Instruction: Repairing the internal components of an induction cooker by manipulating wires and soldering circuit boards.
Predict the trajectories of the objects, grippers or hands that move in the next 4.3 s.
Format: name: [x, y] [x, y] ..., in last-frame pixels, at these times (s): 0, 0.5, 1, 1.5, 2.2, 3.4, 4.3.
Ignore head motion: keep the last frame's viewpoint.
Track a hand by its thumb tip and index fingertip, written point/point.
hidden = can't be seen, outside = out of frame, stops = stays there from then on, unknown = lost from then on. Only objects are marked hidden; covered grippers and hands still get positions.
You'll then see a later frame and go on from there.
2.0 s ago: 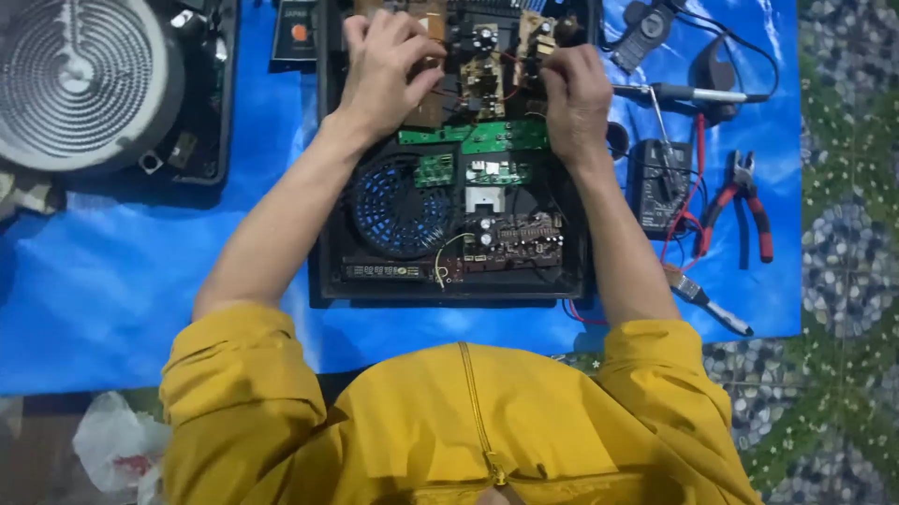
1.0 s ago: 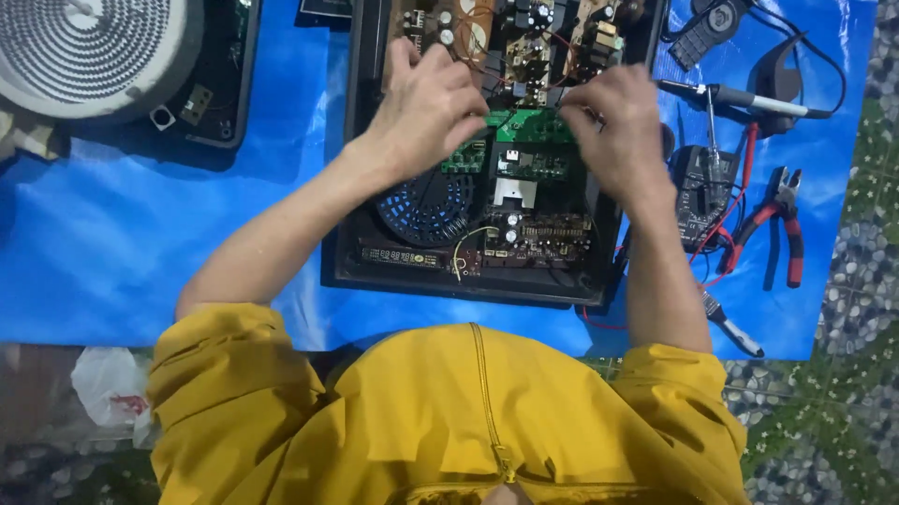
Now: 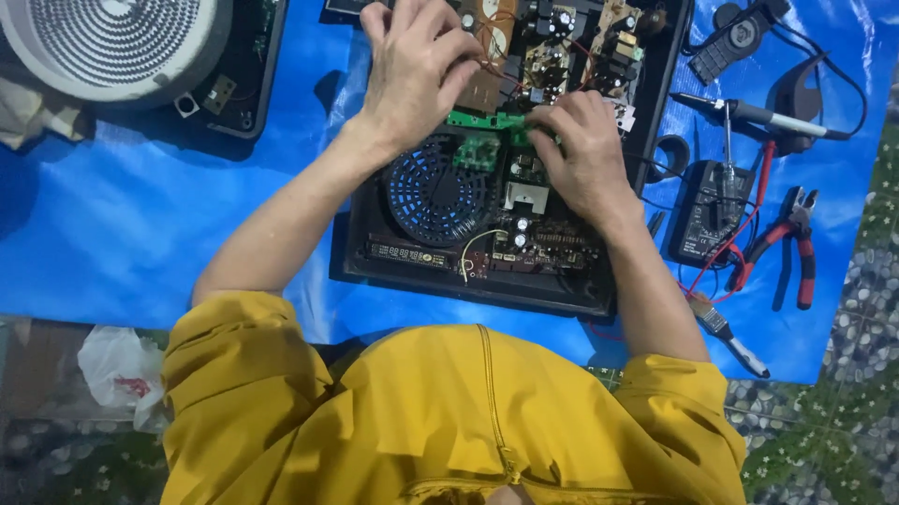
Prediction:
left hand: [477, 58]/[476, 53] [471, 65]/[483, 36] [475, 54]/[486, 29] [473, 59]/[490, 26] [474, 56]/[489, 28] [519, 144]/[506, 126] [506, 121]/[499, 125]
right hand: [535, 133]/[532, 121] [507, 55]/[515, 51] [508, 56]/[514, 50] [523, 64]/[527, 72] [512, 70]/[524, 65] [566, 103]/[574, 104] [547, 136]/[555, 132]

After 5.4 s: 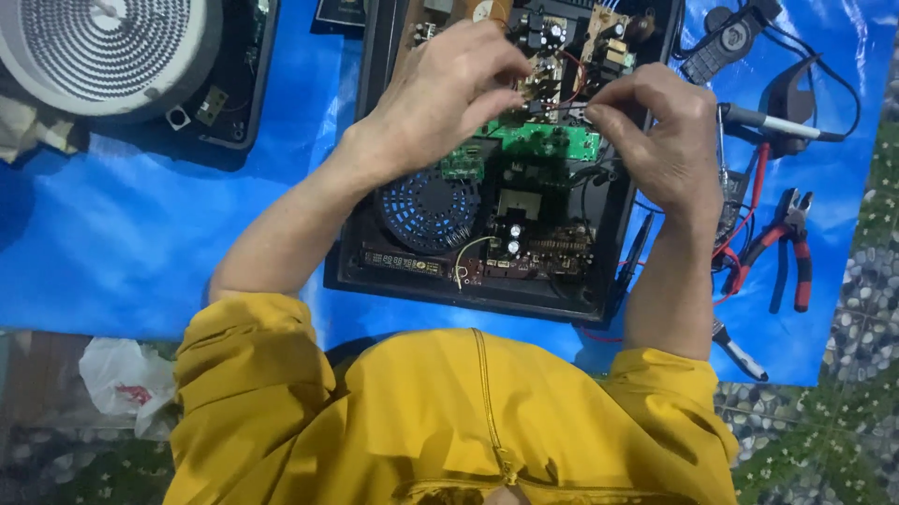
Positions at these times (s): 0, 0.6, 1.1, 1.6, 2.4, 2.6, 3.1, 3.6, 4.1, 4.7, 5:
small green circuit board: [462, 163] [462, 163] [462, 163] [462, 163] [472, 172] [477, 172] [467, 177] [452, 187] [445, 191] [433, 151] [448, 141]
thin black wire: [565, 108] [568, 99] [602, 77] [593, 72] [596, 96] [603, 90] [625, 94] [619, 99] [615, 103] hidden hidden
left hand: [513, 94]/[522, 70] [559, 107]/[572, 91] [518, 106]/[523, 98] [477, 112]/[480, 98] [466, 165]/[474, 149] [473, 185]/[487, 150] [462, 162]/[474, 149] [458, 167]/[471, 162] [455, 175]/[465, 167] [443, 166]/[455, 134] [443, 139]/[460, 117]
right hand: [590, 113]/[594, 105] [576, 111]/[578, 96] [645, 60]/[648, 58] [655, 48]/[661, 44] [684, 73]/[684, 67] [693, 67]/[692, 59] [828, 60]/[768, 45] [809, 74]/[757, 51] [778, 45]/[730, 44] [708, 32]/[722, 17] [495, 144]/[489, 100]

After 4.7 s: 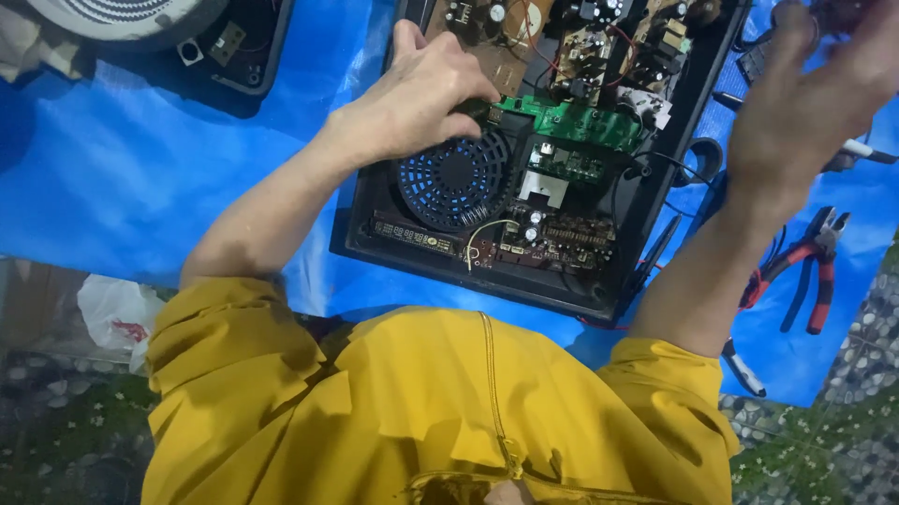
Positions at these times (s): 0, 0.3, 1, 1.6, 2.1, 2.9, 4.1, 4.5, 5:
small green circuit board: [475, 112] [499, 100] [533, 82] [536, 83] [545, 93] [546, 92] [528, 82] [520, 53] [513, 45]
left hand: [472, 132]/[490, 98] [478, 102]/[501, 78] [502, 116]/[531, 49] [503, 96]/[520, 48] [458, 3]/outside outside [509, 85]/[518, 48] [492, 47]/[510, 30] [481, 32]/[497, 9]
right hand: [804, 6]/outside [535, 113]/[537, 62] [547, 89]/[539, 60] [555, 88]/[553, 59] [562, 99]/[558, 70] [563, 97]/[560, 68] [548, 117]/[549, 52] [523, 108]/[523, 68] [548, 84]/[548, 73]

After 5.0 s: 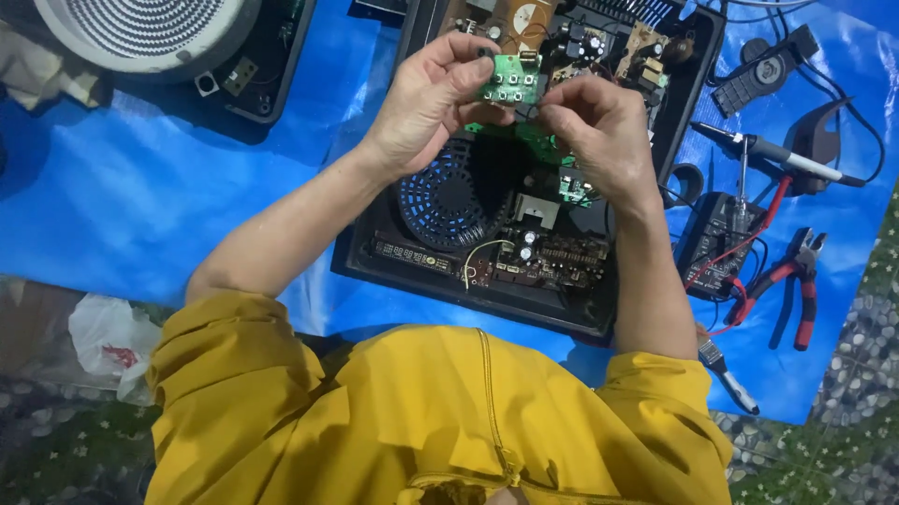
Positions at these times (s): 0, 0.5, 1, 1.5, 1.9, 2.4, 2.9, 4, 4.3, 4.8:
small green circuit board: [513, 83] [512, 98] [507, 109] [508, 117] [507, 118] [510, 122] [504, 122] [503, 137] [502, 138] [500, 131]
left hand: [484, 70]/[498, 50] [499, 94]/[506, 58] [503, 112]/[511, 69] [505, 116]/[515, 83] [502, 112]/[509, 83] [504, 115]/[513, 88] [500, 113]/[508, 91] [499, 133]/[530, 120] [499, 134]/[527, 126] [503, 131]/[523, 118]
right hand: [544, 116]/[544, 107] [553, 112]/[553, 104] [553, 110]/[551, 106] [547, 114]/[547, 111] [537, 118]/[541, 113] [534, 127]/[535, 119] [525, 123]/[530, 122] stops

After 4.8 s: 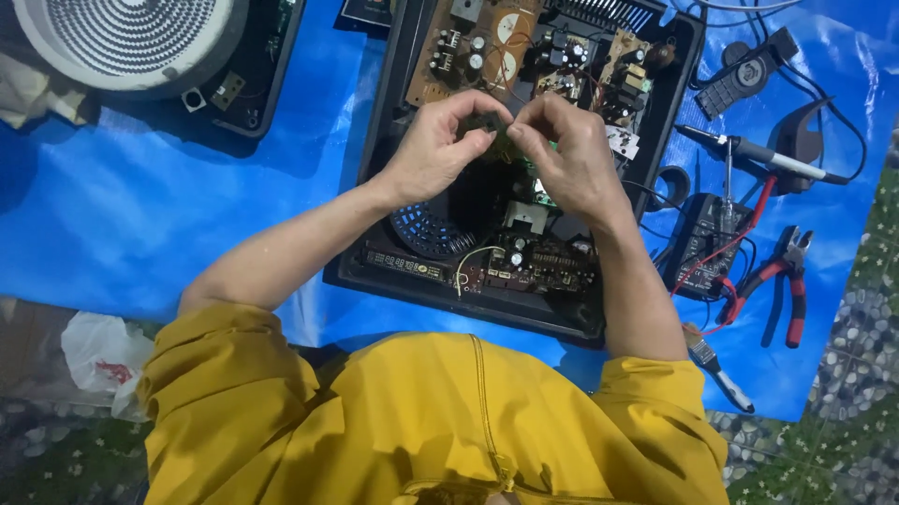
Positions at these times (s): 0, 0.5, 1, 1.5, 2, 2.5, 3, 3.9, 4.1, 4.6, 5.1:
left hand: [489, 139]/[508, 126] [485, 143]/[508, 128] [490, 147]/[505, 127] [489, 149]/[505, 130] [503, 152]/[505, 135] [495, 151]/[505, 136] stops
right hand: [511, 135]/[518, 136] [507, 137]/[509, 127] [511, 139]/[512, 137] [510, 144]/[514, 141] stops

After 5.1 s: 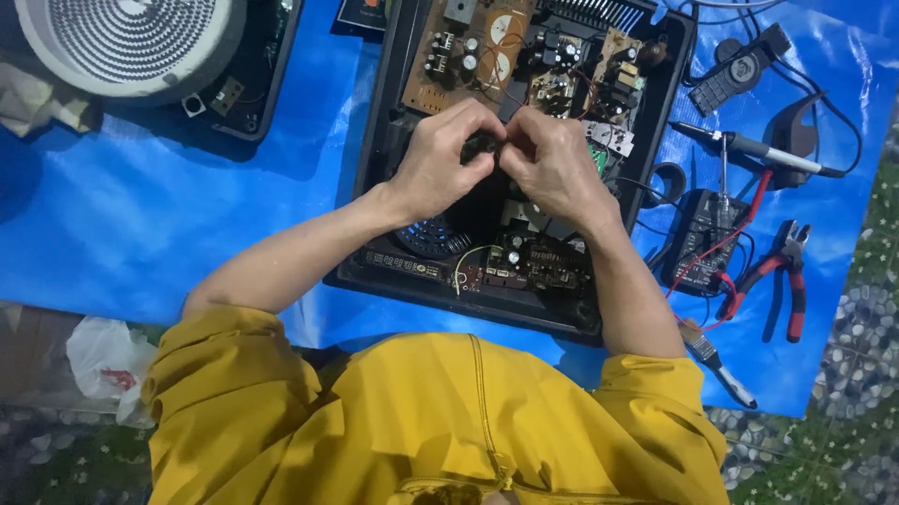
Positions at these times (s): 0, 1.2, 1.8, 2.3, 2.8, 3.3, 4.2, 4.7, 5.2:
small green circuit board: [479, 144] [475, 134] [476, 136] [477, 133] [477, 135] [477, 133] [483, 132] [478, 132] [471, 128]
left hand: [488, 148]/[504, 138] [486, 140]/[495, 122] [488, 146]/[497, 128] [491, 138]/[503, 122] [490, 138]/[499, 128] [487, 135]/[497, 124] [490, 134]/[497, 117] [487, 131]/[495, 118] [482, 135]/[488, 125]
right hand: [508, 146]/[504, 144] [508, 140]/[500, 127] [512, 142]/[509, 137] [511, 130]/[511, 133] [506, 143]/[504, 136] [501, 144]/[501, 138] [514, 138]/[508, 123] [510, 135]/[508, 135] [504, 148]/[505, 145]

